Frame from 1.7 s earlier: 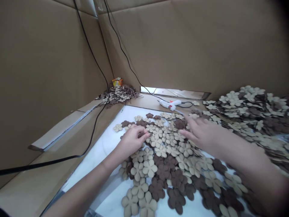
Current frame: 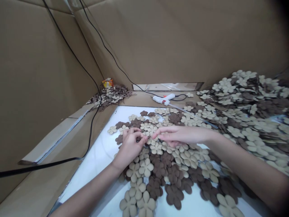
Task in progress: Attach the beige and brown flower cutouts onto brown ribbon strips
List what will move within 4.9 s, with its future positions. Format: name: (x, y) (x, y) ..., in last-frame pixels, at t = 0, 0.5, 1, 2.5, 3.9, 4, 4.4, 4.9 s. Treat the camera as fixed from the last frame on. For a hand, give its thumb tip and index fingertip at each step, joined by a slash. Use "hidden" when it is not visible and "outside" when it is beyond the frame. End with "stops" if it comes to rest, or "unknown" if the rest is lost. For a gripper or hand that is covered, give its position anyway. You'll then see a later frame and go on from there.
left hand: (147, 136)/(146, 143) (149, 136)/(145, 140) (149, 135)/(147, 139) (150, 136)/(148, 139) (150, 135)/(147, 130) (150, 135)/(148, 131) (150, 131)/(147, 131) (147, 129)/(151, 127)
right hand: (160, 138)/(154, 141) (159, 142)/(159, 135) (158, 141)/(159, 135) (160, 137)/(158, 141) (161, 142)/(155, 138) (161, 142)/(154, 138) (160, 128)/(156, 128) (162, 131)/(146, 130)

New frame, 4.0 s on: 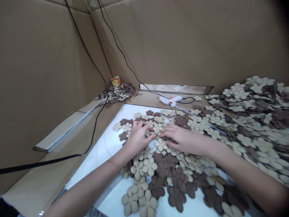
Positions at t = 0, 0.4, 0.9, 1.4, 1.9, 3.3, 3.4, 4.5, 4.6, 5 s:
beige flower cluster with brown ribbon: (156, 130) (155, 128) (152, 127) (151, 128) (153, 129) (157, 141) (158, 141) (159, 137) (158, 136) (157, 134)
left hand: (155, 135)/(153, 131) (155, 130)/(153, 130) (154, 128)/(158, 127) (149, 124)/(154, 128) (152, 130)/(157, 131) (157, 143)/(159, 139) (157, 143)/(159, 140) (159, 141)/(159, 139) (159, 140)/(158, 139) (156, 135)/(156, 140)
right hand: (166, 143)/(159, 138) (167, 128)/(162, 128) (170, 132)/(153, 129) (169, 133)/(154, 128) (169, 133)/(155, 130) (164, 128)/(157, 125) (164, 127)/(157, 124) (187, 106)/(178, 102) (184, 110)/(174, 107) (171, 130)/(164, 125)

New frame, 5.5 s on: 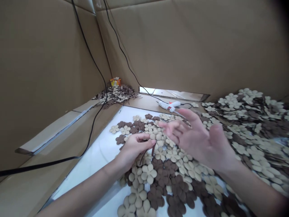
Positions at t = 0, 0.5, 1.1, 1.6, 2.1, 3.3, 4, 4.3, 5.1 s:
beige flower cluster with brown ribbon: (155, 139) (156, 138) (155, 136) (157, 137) (158, 139) (156, 139) (143, 128) (146, 130) (149, 133)
left hand: (156, 141)/(155, 145) (156, 140)/(156, 146) (156, 138)/(155, 143) (155, 140)/(160, 141) (158, 139)/(159, 147) (156, 139)/(157, 145) (144, 128)/(146, 130) (147, 131)/(149, 133) (151, 133)/(152, 138)
right hand: (212, 120)/(167, 116) (183, 127)/(188, 101) (175, 127)/(171, 127) (163, 136)/(166, 142) (171, 129)/(167, 134) (156, 148)/(164, 154) (173, 131)/(170, 136) (177, 131)/(177, 137) (178, 132)/(177, 133)

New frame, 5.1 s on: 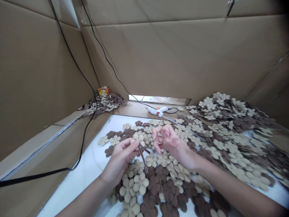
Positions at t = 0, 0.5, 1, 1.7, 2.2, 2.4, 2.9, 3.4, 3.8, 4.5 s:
beige flower cluster with brown ribbon: (139, 140) (140, 141) (141, 142) (141, 143) (141, 143) (141, 144) (144, 153) (151, 173) (152, 177) (145, 160)
left hand: (140, 141)/(142, 145) (141, 142)/(142, 149) (142, 142)/(143, 149) (143, 143)/(142, 150) (143, 143)/(143, 151) (143, 144)/(143, 151) (145, 157)/(146, 157) (153, 188)/(154, 180) (155, 187)/(154, 182) (147, 166)/(148, 163)
right hand: (164, 136)/(163, 138) (163, 135)/(164, 137) (165, 138)/(167, 137) (167, 137)/(169, 136) (168, 133)/(169, 136) (167, 132)/(166, 134) (157, 141)/(156, 135) (151, 157)/(148, 141) (152, 154)/(147, 145) (160, 140)/(159, 146)

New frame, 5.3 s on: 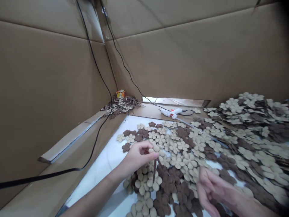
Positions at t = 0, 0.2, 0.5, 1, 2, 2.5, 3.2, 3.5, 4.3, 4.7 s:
beige flower cluster with brown ribbon: (156, 152) (150, 148) (150, 147) (150, 148) (149, 146) (148, 145) (143, 144) (142, 142) (142, 146) (140, 144)
left hand: (159, 153)/(155, 156) (155, 148)/(151, 152) (152, 147)/(148, 152) (151, 149)/(148, 151) (149, 147)/(147, 151) (148, 146)/(147, 150) (144, 143)/(142, 149) (143, 142)/(142, 147) (141, 144)/(141, 145) (140, 144)/(140, 141)
right hand: (213, 182)/(207, 192) (203, 188)/(204, 205) (204, 190)/(203, 212) (203, 180)/(202, 192) (200, 175)/(201, 190) (205, 158)/(203, 155) (211, 153)/(205, 156) (212, 161)/(206, 153) (204, 164)/(203, 152) (203, 164)/(201, 153)

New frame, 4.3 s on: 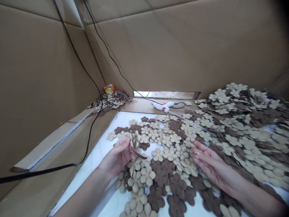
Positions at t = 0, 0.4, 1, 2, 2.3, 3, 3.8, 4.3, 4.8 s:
beige flower cluster with brown ribbon: (133, 143) (131, 141) (131, 140) (130, 139) (130, 139) (129, 140) (130, 141) (129, 138) (131, 138)
left hand: (132, 141)/(133, 142) (131, 141)/(131, 138) (130, 140)/(130, 139) (129, 140)/(130, 139) (129, 140)/(129, 137) (128, 139)/(130, 138) (133, 141)/(127, 145) (131, 137)/(127, 143) (130, 134)/(130, 137)
right hand: (196, 155)/(195, 143) (195, 155)/(193, 144) (195, 153)/(192, 142) (196, 152)/(194, 141) (197, 152)/(195, 141) (199, 149)/(195, 143) stops

